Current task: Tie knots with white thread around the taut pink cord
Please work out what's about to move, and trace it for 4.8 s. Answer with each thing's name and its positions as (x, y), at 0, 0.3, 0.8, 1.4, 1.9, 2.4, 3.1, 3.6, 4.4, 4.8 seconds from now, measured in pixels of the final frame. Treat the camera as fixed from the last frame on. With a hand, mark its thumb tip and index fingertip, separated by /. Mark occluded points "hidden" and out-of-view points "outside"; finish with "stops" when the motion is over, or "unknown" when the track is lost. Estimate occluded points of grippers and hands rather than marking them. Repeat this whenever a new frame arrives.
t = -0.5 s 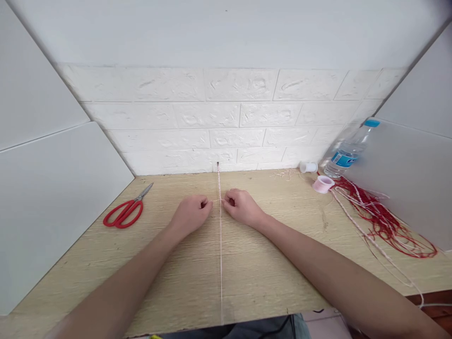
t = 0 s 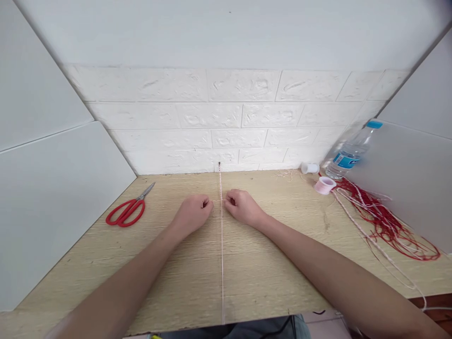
thin white thread: (221, 202) (221, 199) (221, 199) (220, 199) (220, 207) (225, 216) (229, 209) (224, 203) (223, 212) (226, 210)
left hand: (212, 202)/(202, 211) (214, 203)/(203, 212) (215, 203)/(205, 213) (210, 199)/(206, 209) (231, 216)/(226, 229) (218, 209)/(221, 194) (222, 211)/(221, 215) (221, 213)/(223, 213) (219, 214)/(220, 216) (220, 210)/(221, 211)
right hand: (229, 202)/(233, 207) (228, 200)/(232, 205) (227, 202)/(226, 202) (228, 202)/(229, 205) (223, 200)/(232, 217) (227, 212)/(225, 211) (245, 204)/(253, 206) (230, 204)/(232, 205) (231, 220)/(220, 218) (238, 205)/(233, 203)

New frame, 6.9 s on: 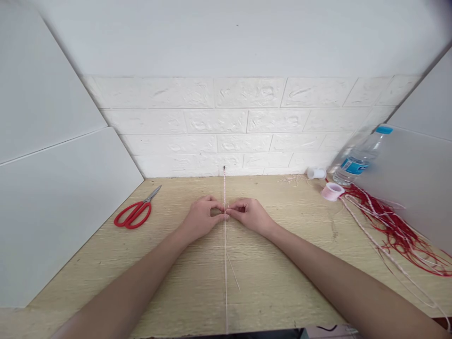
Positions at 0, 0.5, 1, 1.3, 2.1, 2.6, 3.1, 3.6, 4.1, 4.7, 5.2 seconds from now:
left hand: (228, 216)/(226, 213) (225, 214)/(225, 213) (222, 213)/(225, 214) (221, 211)/(224, 212) (211, 197)/(205, 206) (219, 201)/(211, 211) (222, 211)/(220, 214) (224, 216)/(219, 223) (217, 215)/(214, 221) (222, 213)/(215, 222) (218, 213)/(212, 220)
right hand: (228, 212)/(226, 215) (228, 213)/(225, 215) (228, 213)/(223, 215) (229, 212)/(226, 216) (233, 212)/(232, 216) (236, 214)/(239, 217) (237, 214)/(245, 218) (236, 215)/(240, 218) (237, 215)/(239, 215) (231, 216)/(232, 218) (234, 216)/(235, 219)

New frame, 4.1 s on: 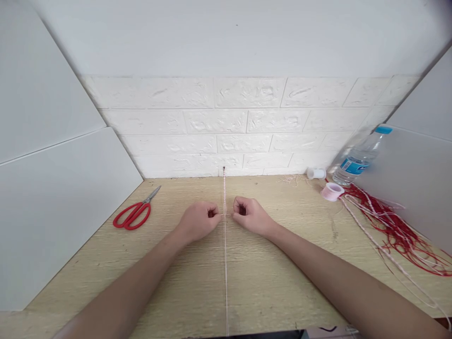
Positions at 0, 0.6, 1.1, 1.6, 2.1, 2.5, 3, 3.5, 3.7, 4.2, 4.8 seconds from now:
left hand: (217, 216)/(214, 222) (222, 214)/(215, 223) (218, 213)/(212, 221) (218, 213)/(210, 220) (221, 211)/(219, 215) (223, 210)/(217, 219) (220, 210)/(214, 218) (224, 208)/(221, 216) (223, 209)/(221, 216) (224, 210)/(223, 216) (226, 212)/(226, 217)

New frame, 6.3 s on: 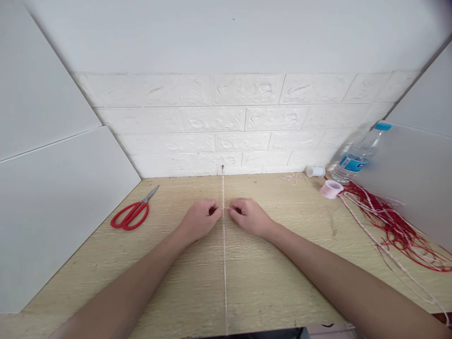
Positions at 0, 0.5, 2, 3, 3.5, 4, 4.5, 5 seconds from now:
left hand: (220, 210)/(212, 218) (219, 210)/(210, 217) (217, 210)/(217, 213) (222, 208)/(225, 208) (224, 209)/(222, 217) (225, 208)/(223, 218) (227, 210)/(219, 224) (224, 206)/(221, 217)
right hand: (232, 210)/(240, 218) (233, 211)/(242, 218) (233, 209)/(239, 213) (241, 206)/(232, 210) (243, 211)/(231, 207) (232, 207)/(227, 203) (228, 219)/(231, 217) (241, 201)/(242, 204)

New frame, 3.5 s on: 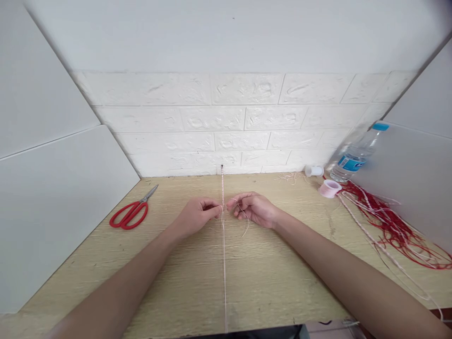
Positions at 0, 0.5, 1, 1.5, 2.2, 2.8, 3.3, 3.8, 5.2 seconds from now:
left hand: (223, 208)/(221, 216) (224, 207)/(222, 217) (226, 209)/(218, 223) (223, 205)/(221, 216) (224, 210)/(213, 222) (223, 209)/(210, 220) (220, 207)/(210, 219) (222, 211)/(216, 217) (228, 212)/(226, 219)
right hand: (242, 210)/(230, 206) (232, 206)/(226, 203) (227, 219)/(230, 216) (240, 200)/(241, 204) (241, 208)/(228, 195) (233, 212)/(232, 213) (234, 211)/(228, 203) (231, 213)/(226, 210) (226, 213)/(228, 207)

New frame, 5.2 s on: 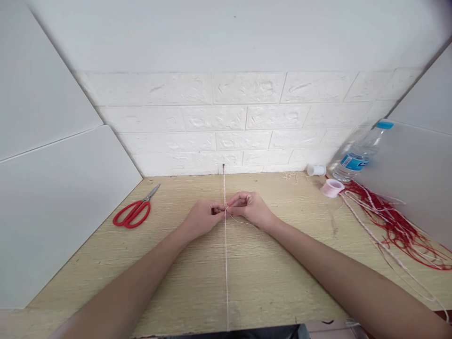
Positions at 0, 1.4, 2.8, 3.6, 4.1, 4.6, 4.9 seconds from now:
left hand: (230, 212)/(228, 218) (226, 210)/(223, 218) (222, 203)/(215, 209) (224, 212)/(221, 219) (224, 213)/(219, 220) stops
right hand: (228, 212)/(229, 206) (228, 209)/(228, 203) (240, 204)/(233, 200) (234, 212)/(229, 205) (233, 213)/(235, 214) stops

